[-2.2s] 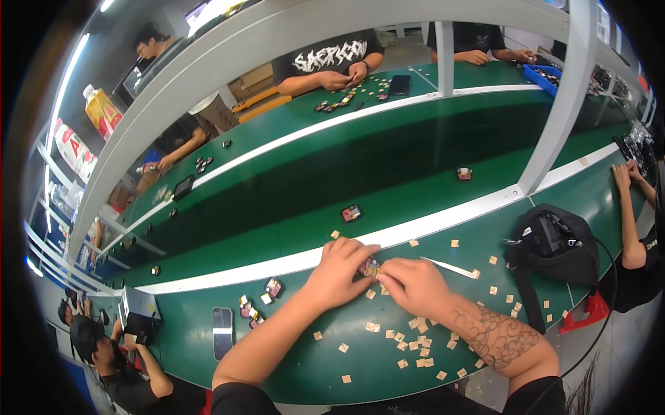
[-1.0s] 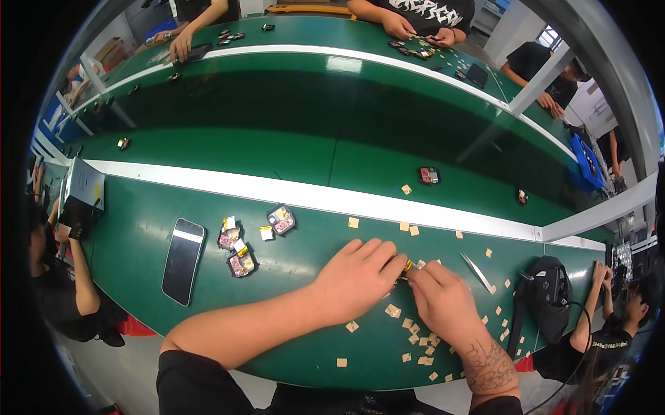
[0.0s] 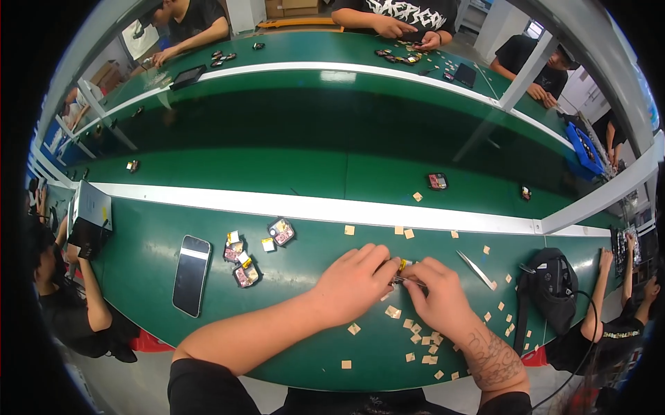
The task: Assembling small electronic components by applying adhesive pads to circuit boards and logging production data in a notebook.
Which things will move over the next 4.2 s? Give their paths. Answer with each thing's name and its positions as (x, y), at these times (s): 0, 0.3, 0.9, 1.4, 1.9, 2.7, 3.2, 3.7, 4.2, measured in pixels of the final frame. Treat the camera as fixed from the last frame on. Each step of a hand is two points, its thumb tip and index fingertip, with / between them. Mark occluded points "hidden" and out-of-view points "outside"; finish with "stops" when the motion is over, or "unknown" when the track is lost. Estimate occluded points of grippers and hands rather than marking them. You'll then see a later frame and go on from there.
metal tweezers: (412, 280) (423, 274) (403, 282) (403, 280) (414, 278) (423, 279) (424, 278) (423, 279) (416, 284)
left hand: (386, 287)/(397, 261) (385, 288)/(394, 261) (385, 289)/(403, 263) (385, 289)/(406, 261) (383, 289)/(403, 254) (384, 288)/(396, 265) (384, 290)/(389, 279) stops

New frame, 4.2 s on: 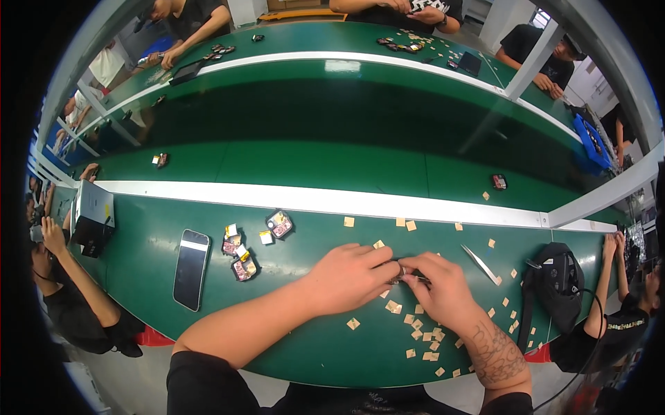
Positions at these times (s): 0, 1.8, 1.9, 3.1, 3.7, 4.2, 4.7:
small black module with pink circuit board: (397, 274) (400, 274) (400, 275) (413, 177) (484, 174) stops
metal tweezers: (418, 277) (416, 271) (417, 271) (424, 225) stops
left hand: (386, 287)/(388, 274) (387, 290)/(398, 266) (387, 289)/(399, 265) (381, 177)/(385, 165) (410, 197)/(416, 177) (415, 227)/(411, 224) (411, 206)/(402, 208)
right hand: (406, 278)/(403, 263) (404, 272)/(402, 266) (405, 273)/(402, 266) (428, 232)/(422, 222) (424, 232)/(423, 217) (421, 236)/(427, 213) (428, 236)/(429, 220)

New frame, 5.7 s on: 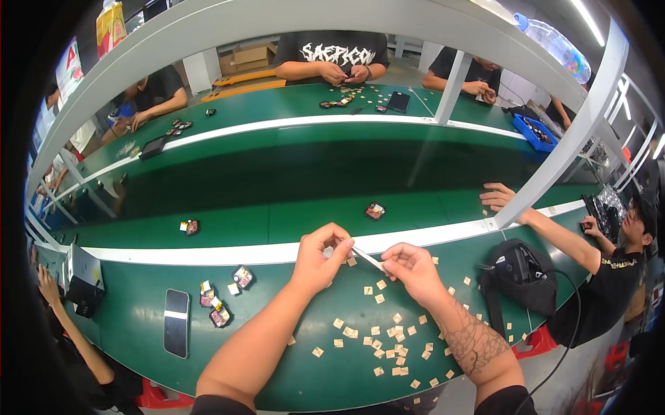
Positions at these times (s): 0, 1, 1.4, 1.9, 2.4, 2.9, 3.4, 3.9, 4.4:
small black module with pink circuit board: (190, 226) (190, 226) (190, 226) (190, 226) (190, 226) (190, 226) (190, 226) (190, 226) (261, 218)
metal tweezers: (369, 258) (361, 267) (384, 265) (364, 268) (361, 263) (375, 272) (384, 269) (391, 266) (380, 270)
left hand: (351, 239)/(348, 243) (342, 256)/(341, 260) (365, 252)/(365, 256) (349, 251)/(350, 255) (343, 238)/(344, 244) (382, 260)/(375, 266) (391, 273)/(380, 278) (329, 261)/(329, 240) (250, 236)/(258, 221)
right hand: (383, 262)/(381, 259) (381, 266)/(379, 259) (396, 267)/(398, 256) (374, 272)/(370, 267) (375, 270)/(367, 270) (388, 277)/(383, 276) (389, 274)/(384, 285) (390, 265)/(380, 270) (375, 272)/(366, 275)

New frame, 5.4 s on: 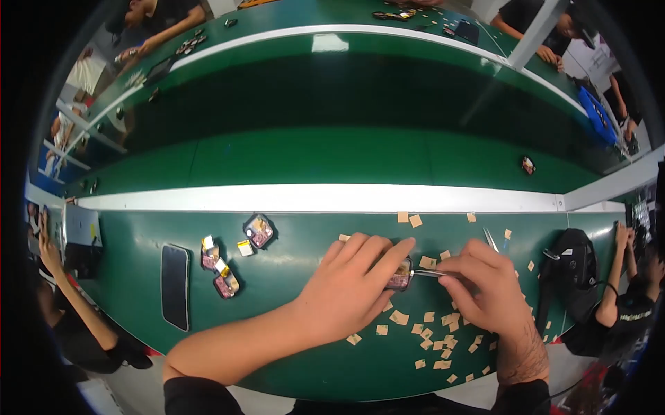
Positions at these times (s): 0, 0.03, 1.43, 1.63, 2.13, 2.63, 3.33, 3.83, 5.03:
metal tweezers: (436, 274) (436, 274) (450, 242) (437, 275) (442, 275) (420, 280) (424, 269) (442, 250) (452, 244)
left hand: (384, 295)/(408, 239) (384, 295)/(411, 239) (381, 291)/(412, 242) (385, 300)/(419, 249) (389, 300)/(419, 245) (382, 294)/(406, 236) (381, 294)/(408, 241) (387, 298)/(413, 252) (380, 302)/(395, 290)
right hand: (441, 282)/(437, 267) (442, 282)/(438, 268) (451, 256)/(445, 247) (427, 277)/(421, 262) (430, 282)/(423, 264) (429, 289)/(425, 274) (442, 279)/(434, 265) (445, 262)/(443, 244) (421, 293)/(415, 277)

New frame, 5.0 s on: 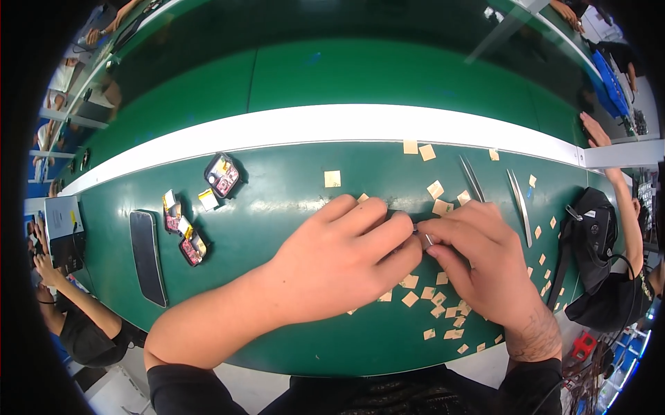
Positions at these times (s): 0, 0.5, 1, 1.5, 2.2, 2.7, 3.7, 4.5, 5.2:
small black module with pink circuit board: (418, 236) (410, 238) (396, 244) (443, 273) (418, 265) (423, 284) (467, 287) (261, 24) (261, 24)
small black module with pink circuit board: (86, 159) (86, 159) (86, 159) (86, 159) (86, 159) (86, 159) (86, 159) (86, 159) (184, 192)
metal tweezers: (473, 181) (473, 181) (473, 181) (473, 181) (473, 181) (473, 181) (473, 181) (458, 182) (449, 207)
left hand: (381, 260)/(401, 244) (382, 258)/(400, 239) (390, 261)/(410, 239) (392, 259)/(412, 229) (393, 256)/(412, 222) (395, 258)/(412, 232) (403, 249)/(415, 207) (180, 83)/(167, 70) (349, 221)/(395, 174)
right hand: (433, 249)/(427, 228) (427, 252)/(425, 228) (428, 248)/(423, 231) (422, 256)/(423, 244) (436, 258)/(426, 244) (438, 269)/(422, 243) (416, 245)/(417, 219) (462, 187)/(461, 182) (475, 184)/(462, 170)

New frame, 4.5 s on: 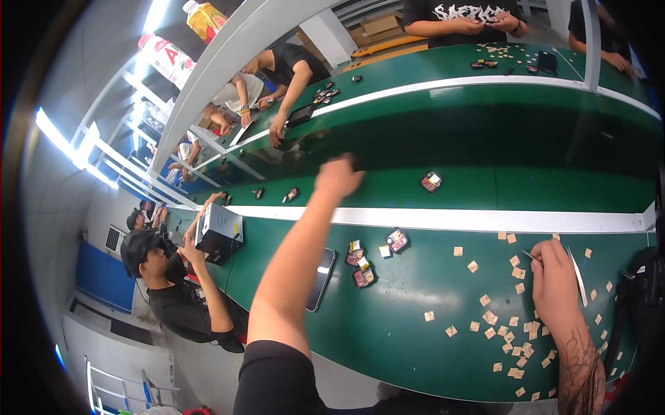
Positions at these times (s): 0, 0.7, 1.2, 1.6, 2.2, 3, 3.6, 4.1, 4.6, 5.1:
small black module with pink circuit board: (291, 194) (382, 234) (487, 279) (481, 277) (481, 282) (486, 284) (483, 289) stops
metal tweezers: (532, 257) (521, 270) (511, 280) (514, 285) (518, 291) (508, 287) (508, 279) hidden hidden hidden
left hand: (361, 174)/(349, 161) (464, 278)/(490, 247) (481, 303)/(508, 259) (486, 305)/(510, 269) (486, 302)/(499, 279) (479, 306)/(484, 295) (475, 307)/(487, 288) (478, 309)/(499, 280) unknown
right hand: (537, 263)/(536, 259) (541, 258)/(533, 248) (523, 285)/(515, 274) (517, 310)/(506, 294) (517, 295)/(510, 290) (500, 302)/(502, 285) (516, 294)/(507, 278) (507, 313)/(499, 292) (501, 316)/(495, 301) (504, 316)/(501, 306)

